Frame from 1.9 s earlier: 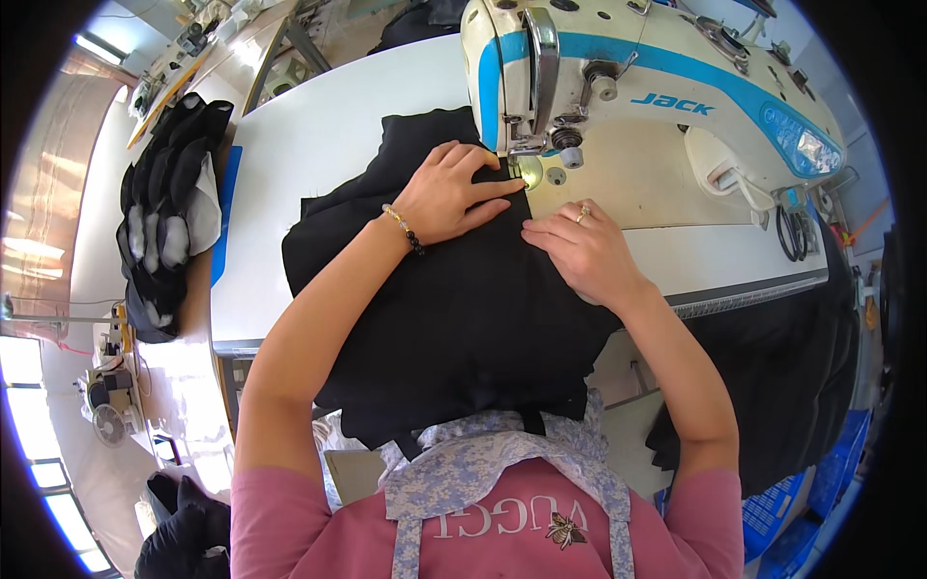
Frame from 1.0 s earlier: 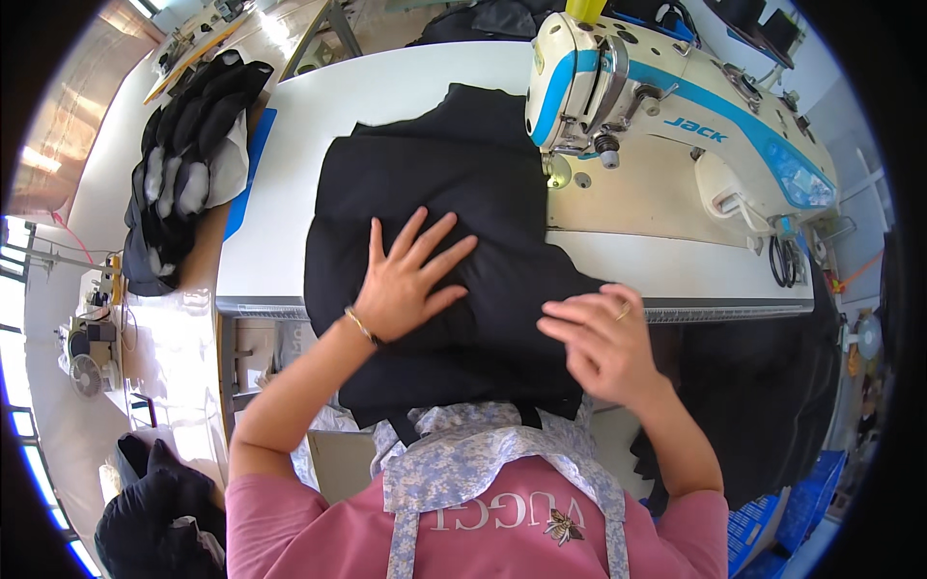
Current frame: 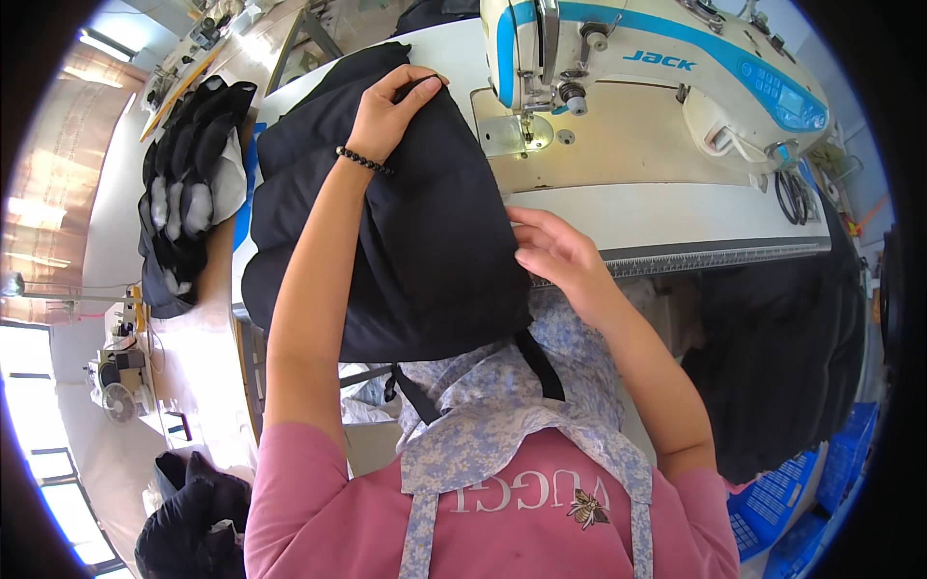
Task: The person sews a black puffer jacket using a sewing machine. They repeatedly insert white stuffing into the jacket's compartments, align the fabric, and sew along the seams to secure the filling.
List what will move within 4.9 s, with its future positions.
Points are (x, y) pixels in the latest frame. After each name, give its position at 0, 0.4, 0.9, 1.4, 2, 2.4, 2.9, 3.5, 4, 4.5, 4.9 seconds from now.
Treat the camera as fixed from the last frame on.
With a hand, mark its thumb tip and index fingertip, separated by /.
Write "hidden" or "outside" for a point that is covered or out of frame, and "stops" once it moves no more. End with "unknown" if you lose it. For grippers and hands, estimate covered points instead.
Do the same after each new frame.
black quilted puffer jacket panel: (388, 217) (392, 213) (396, 212) (397, 210) (414, 196) (412, 195) (419, 196) (409, 206) (420, 209) (411, 185) (414, 180)
left hand: (436, 84)/(440, 82) (431, 83)/(433, 79) (472, 95)/(480, 82) (474, 201)/(508, 189) (491, 154)/(529, 148) (491, 154)/(529, 148) (491, 154)/(530, 145) (400, 242)/(423, 207) (495, 349)/(503, 296) (410, 288)/(426, 266) (478, 356)/(482, 297)
right hand: (517, 257)/(500, 216) (456, 244)/(473, 247) (512, 269)/(505, 235) (516, 292)/(506, 261) (531, 251)/(531, 226) (532, 253)/(531, 226) (540, 246)/(536, 220) (503, 380)/(531, 391) (484, 361)/(509, 407) (522, 208)/(522, 181) (523, 196)/(523, 175)

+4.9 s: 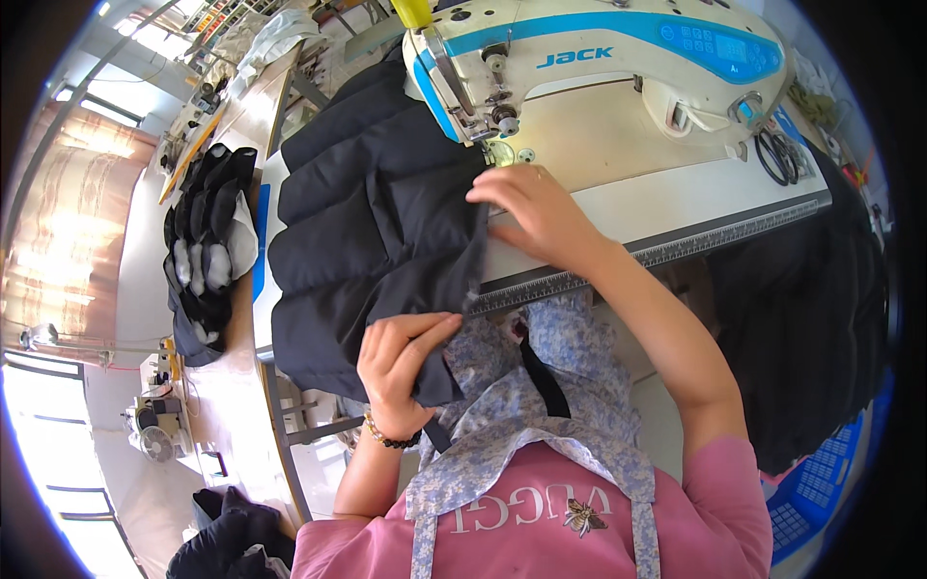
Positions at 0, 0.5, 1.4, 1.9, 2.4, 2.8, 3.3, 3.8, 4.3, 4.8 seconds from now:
black quilted puffer jacket panel: (381, 224) (394, 237) (383, 201) (383, 200) (366, 199) (333, 237) (344, 300) (360, 267) (379, 293) (392, 276)
left hand: (455, 373)/(451, 318) (506, 290)/(519, 258) (484, 201)/(504, 183) (489, 189)/(507, 173) (476, 226)/(443, 170) (348, 311)/(364, 302) (274, 362)/(244, 344) (263, 197)/(267, 151) (410, 231)/(411, 207) (397, 152)/(381, 146)
right hand: (490, 221)/(483, 202) (537, 346)/(522, 342) (529, 264)/(517, 257) (530, 238)/(519, 234) (532, 223)/(523, 222) (442, 366)/(430, 365) (399, 294)/(401, 263) (489, 299)/(494, 250) (449, 283)/(434, 242) (453, 317)/(443, 286)

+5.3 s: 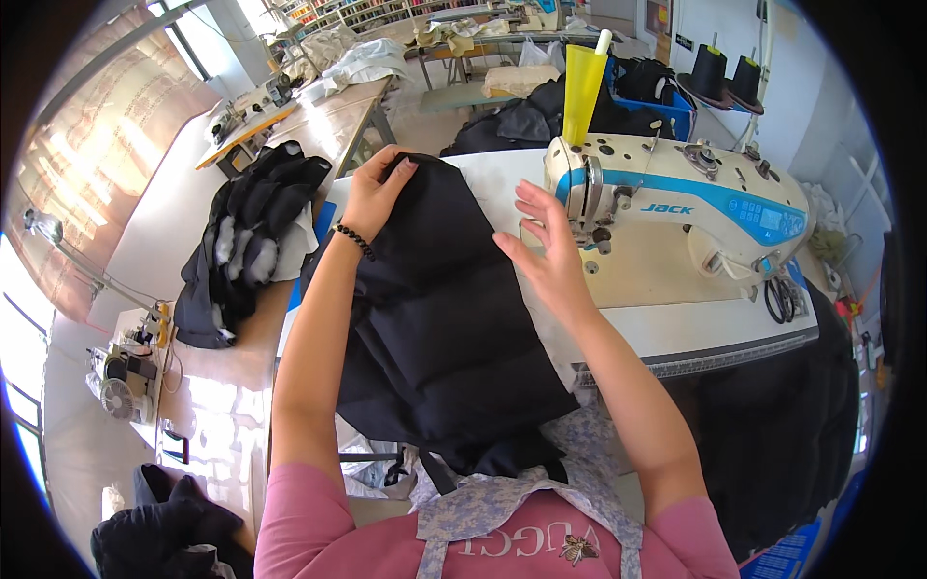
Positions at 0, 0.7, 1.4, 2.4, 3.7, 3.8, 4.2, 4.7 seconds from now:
black quilted puffer jacket panel: (442, 318) (433, 331) (431, 330) (457, 351) (462, 347) (463, 348) (463, 333) (469, 333)
left hand: (412, 164)/(414, 158) (410, 167)/(423, 157) (380, 121)/(381, 120) (532, 254)/(517, 243) (530, 355)/(563, 348) (527, 366)/(566, 359) (522, 333)/(556, 332) (519, 272)/(559, 274)
right hand: (493, 237)/(522, 180) (374, 288)/(380, 239) (437, 367)/(434, 309) (533, 388)/(537, 348) (559, 383)/(564, 375) (561, 383)/(566, 377) (555, 352)/(559, 350) (589, 334)/(601, 348)

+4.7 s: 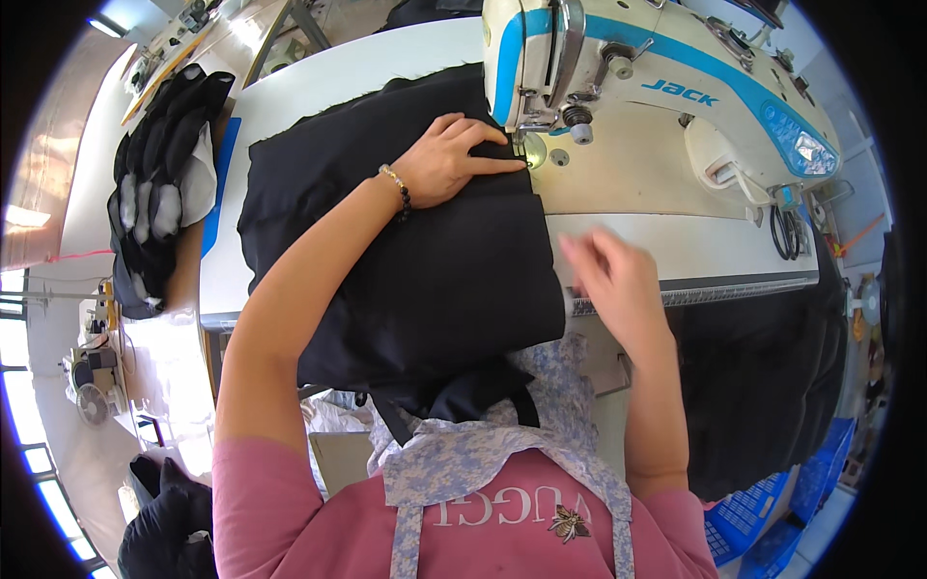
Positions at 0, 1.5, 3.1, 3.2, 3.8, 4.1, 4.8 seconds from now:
black quilted puffer jacket panel: (406, 246) (334, 265) (349, 273) (351, 272) (379, 300) (395, 288) (404, 258)
left hand: (464, 164)/(518, 165) (384, 395)/(330, 399) (251, 492)/(252, 466) (243, 489)/(245, 462) (356, 516)/(363, 503) (501, 341)/(525, 312) (499, 270)/(530, 257)
right hand: (559, 249)/(575, 265) (412, 282)/(389, 289) (421, 331)/(391, 317) (428, 335)/(396, 321) (478, 361)/(448, 358) (517, 383)/(497, 376) (529, 359)/(507, 347)

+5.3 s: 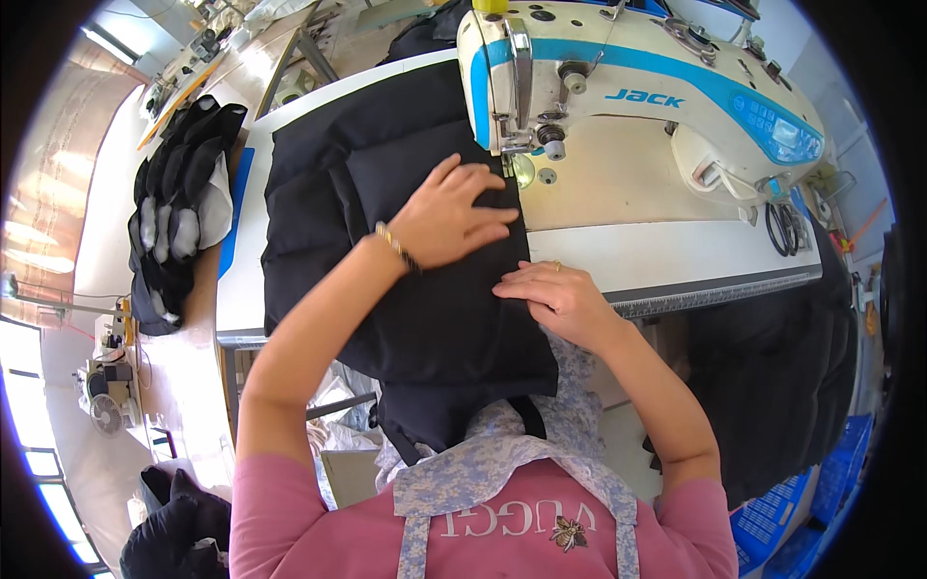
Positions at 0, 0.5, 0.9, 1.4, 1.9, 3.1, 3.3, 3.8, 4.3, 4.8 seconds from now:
black quilted puffer jacket panel: (406, 239) (402, 233) (405, 228) (391, 246) (383, 237) (388, 230) (387, 229) (390, 231) (387, 228) (382, 220)
left hand: (495, 236)/(515, 216) (483, 212)/(508, 199) (386, 272)/(391, 232) (447, 431)/(483, 389) (458, 392)/(477, 355) (483, 379)/(487, 360) (483, 378)/(487, 359) (479, 375)/(483, 358) (478, 378)/(482, 361) (477, 389)/(483, 367)
right hand: (524, 299)/(499, 290) (517, 258)/(491, 249) (558, 357)/(548, 359) (484, 395)/(503, 428) (502, 382)/(506, 424) (450, 423)/(434, 397) (450, 424)/(433, 398) (463, 402)/(457, 385) (490, 370)/(482, 378) (477, 386)/(471, 377)

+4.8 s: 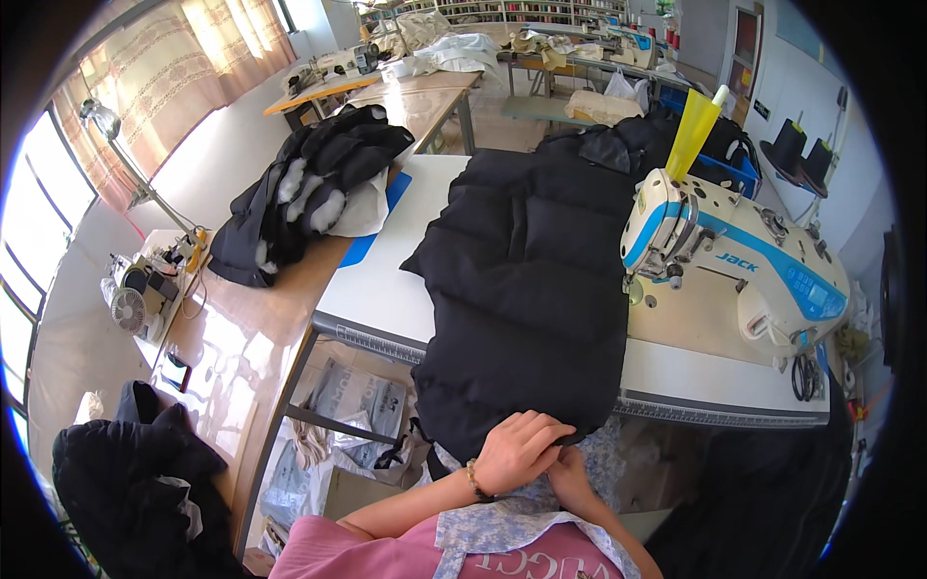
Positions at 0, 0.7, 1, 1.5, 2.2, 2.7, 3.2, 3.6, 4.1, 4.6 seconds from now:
black quilted puffer jacket panel: (524, 289) (545, 305) (547, 301) (541, 304) (540, 295) (541, 275) (545, 276) (543, 259) (553, 264) (552, 262)
left hand: (552, 445)/(570, 426) (533, 441)/(575, 426) (540, 455)/(575, 444) (591, 399)/(612, 381) (593, 386)/(616, 373) (601, 326)/(620, 319) (592, 383)/(617, 369) (596, 348)/(619, 341) (581, 366)/(605, 358) (579, 369)/(607, 355)
right hand: (537, 452)/(532, 445) (541, 432)/(556, 395) (576, 439)/(585, 420) (577, 461)/(574, 455) (595, 459)/(590, 450) (607, 403)/(604, 392) (603, 413)/(607, 405) (609, 378)/(616, 373) (625, 388)/(620, 370) (620, 383)/(616, 368)

